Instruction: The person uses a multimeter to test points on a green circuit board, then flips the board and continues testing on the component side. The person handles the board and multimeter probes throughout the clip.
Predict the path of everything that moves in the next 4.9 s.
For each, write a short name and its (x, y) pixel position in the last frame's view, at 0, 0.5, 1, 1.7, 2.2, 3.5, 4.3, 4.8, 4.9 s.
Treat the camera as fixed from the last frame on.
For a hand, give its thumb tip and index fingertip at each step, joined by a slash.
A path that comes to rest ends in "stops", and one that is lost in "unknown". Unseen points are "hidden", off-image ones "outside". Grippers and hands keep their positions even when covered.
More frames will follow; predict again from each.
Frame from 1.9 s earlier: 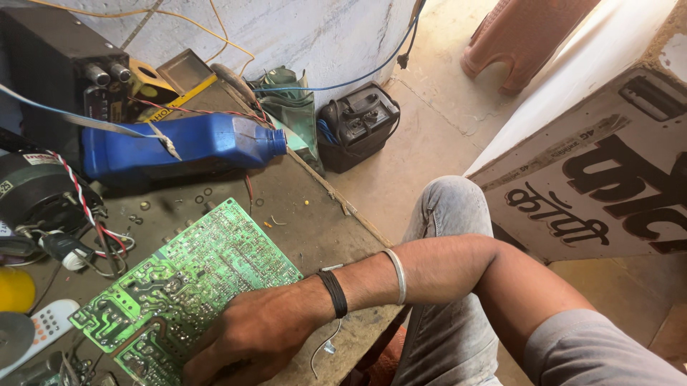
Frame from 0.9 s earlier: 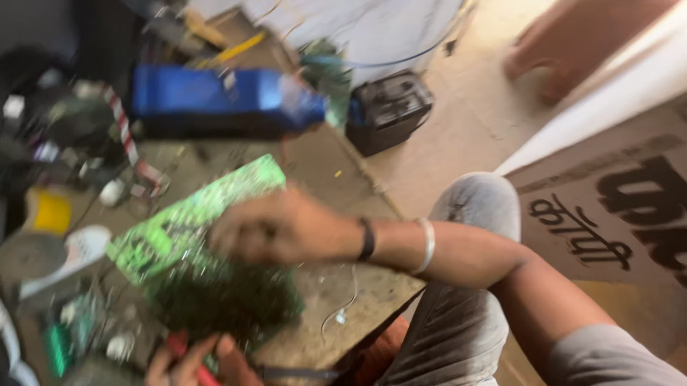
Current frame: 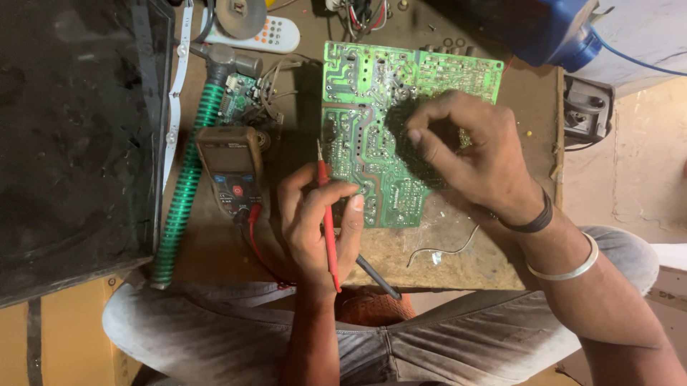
red multimeter probe: (327, 220) (328, 214) (325, 210) (332, 203) stops
small orange component: (418, 114) (391, 121) hidden hidden hidden hidden hidden hidden hidden
left hand: (361, 197)/(351, 186) (352, 193)/(352, 176) (344, 193)/(340, 169) (360, 190)/(342, 166) (350, 185)/(338, 163) (355, 179)/(341, 164) stops
right hand: (414, 134)/(419, 126) (399, 126)/(405, 107) (393, 126)/(395, 115) (388, 148)/(388, 137) (397, 153)/(390, 145) (394, 180)/(391, 172) (389, 176)/(395, 173) stops

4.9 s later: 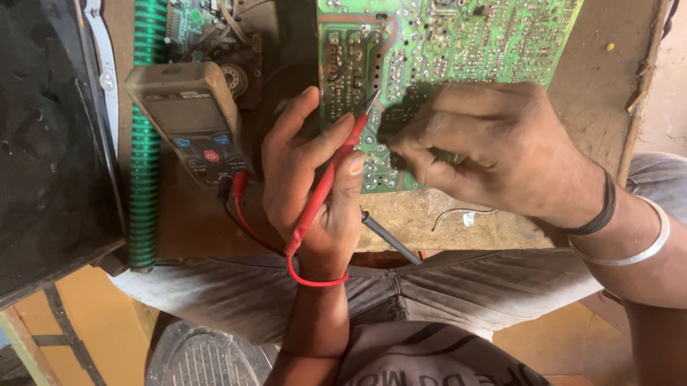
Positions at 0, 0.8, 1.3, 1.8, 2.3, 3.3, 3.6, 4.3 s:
right hand: (404, 150)/(412, 146) (446, 106)/(449, 107) (483, 84)/(467, 90) (457, 85)/(454, 77) (448, 88)/(457, 78) (432, 90)/(439, 89) (452, 69)/(465, 68) (462, 98)/(446, 94)

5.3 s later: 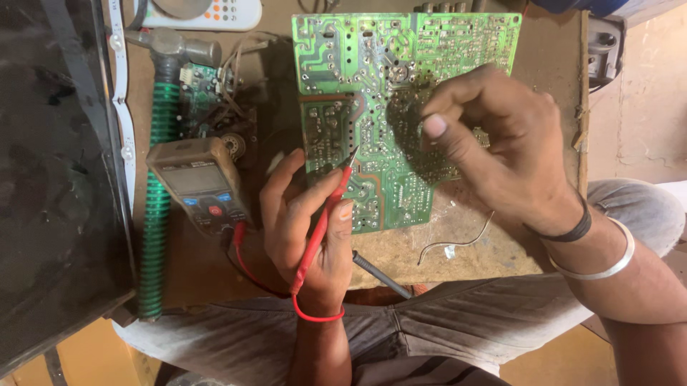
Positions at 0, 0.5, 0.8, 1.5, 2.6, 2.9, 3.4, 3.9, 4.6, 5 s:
red multimeter probe: (322, 223) (315, 230) (319, 234) (322, 241) (328, 235) (323, 235) (321, 233) (327, 233) (336, 234) (335, 233)
left hand: (349, 199)/(333, 174) (343, 198)/(328, 173) (345, 200)/(331, 177) (348, 208)/(336, 185) (354, 208)/(345, 184) (350, 205)/(341, 185) (348, 206)/(339, 186) (353, 208)/(344, 189) (358, 208)/(351, 189) (358, 208)/(350, 192)
right hand: (430, 120)/(438, 111) (387, 216)/(386, 206) (381, 216)/(386, 213) (390, 211)/(394, 206) (428, 311)/(433, 308) (418, 306)/(428, 304) (438, 307)/(444, 324) (452, 242)/(463, 258) (467, 199)/(482, 190) (539, 110)/(540, 104)

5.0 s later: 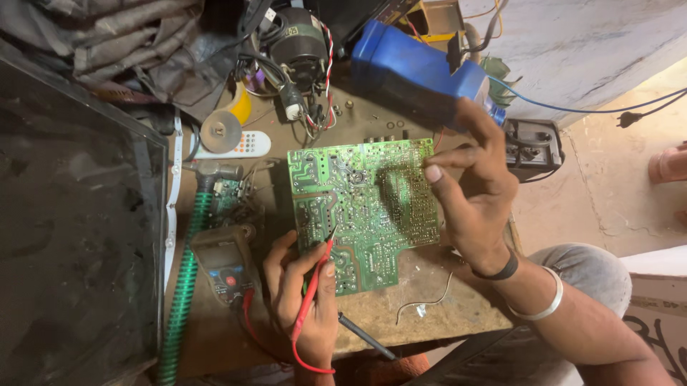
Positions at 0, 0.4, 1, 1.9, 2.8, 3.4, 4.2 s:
right hand: (424, 177)/(427, 173) (426, 248)/(432, 244) (435, 207)/(439, 210) (385, 212)/(386, 207) (376, 232)/(376, 220) (346, 313)/(349, 306) (349, 328)/(350, 326)

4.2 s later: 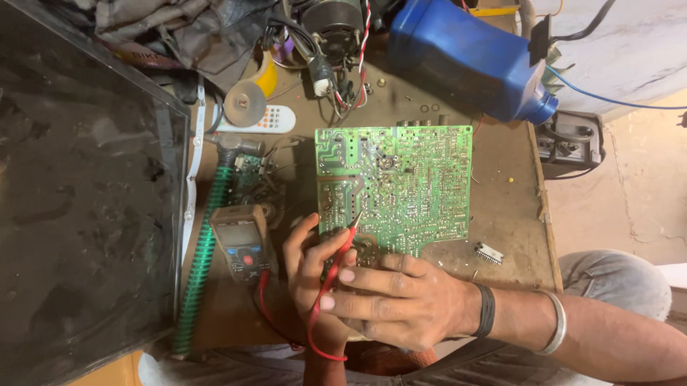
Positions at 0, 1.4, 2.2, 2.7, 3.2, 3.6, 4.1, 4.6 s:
right hand: (366, 319)/(367, 317) (363, 329)/(353, 323) (365, 312)/(364, 305) (361, 303)/(360, 296) (366, 285)/(360, 274) (374, 277)/(362, 271) (414, 245)/(412, 248) (508, 137)/(507, 126)

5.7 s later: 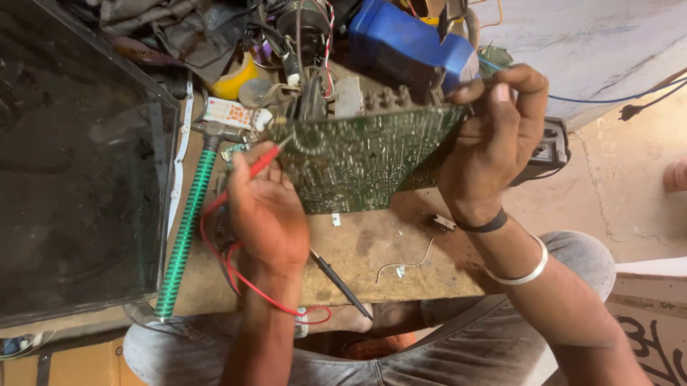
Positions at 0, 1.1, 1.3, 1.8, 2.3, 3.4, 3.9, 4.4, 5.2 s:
red multimeter probe: (252, 169) (245, 227) (259, 225) (257, 230) (255, 234) (221, 270) (242, 339) (235, 310) (217, 301)
digital multimeter: (223, 227) hidden hidden hidden (221, 200) stops
left hand: (233, 162)/(263, 149) (271, 211)/(247, 204) (279, 233)/(242, 188) unknown
right hand: (504, 90)/(500, 82) (491, 124)/(483, 126) (490, 124)/(483, 127) (476, 142)/(467, 138) (486, 141)/(474, 142) (430, 148)/(429, 150) (446, 176)/(446, 170) (360, 351)/(341, 321) (319, 344)/(322, 328)

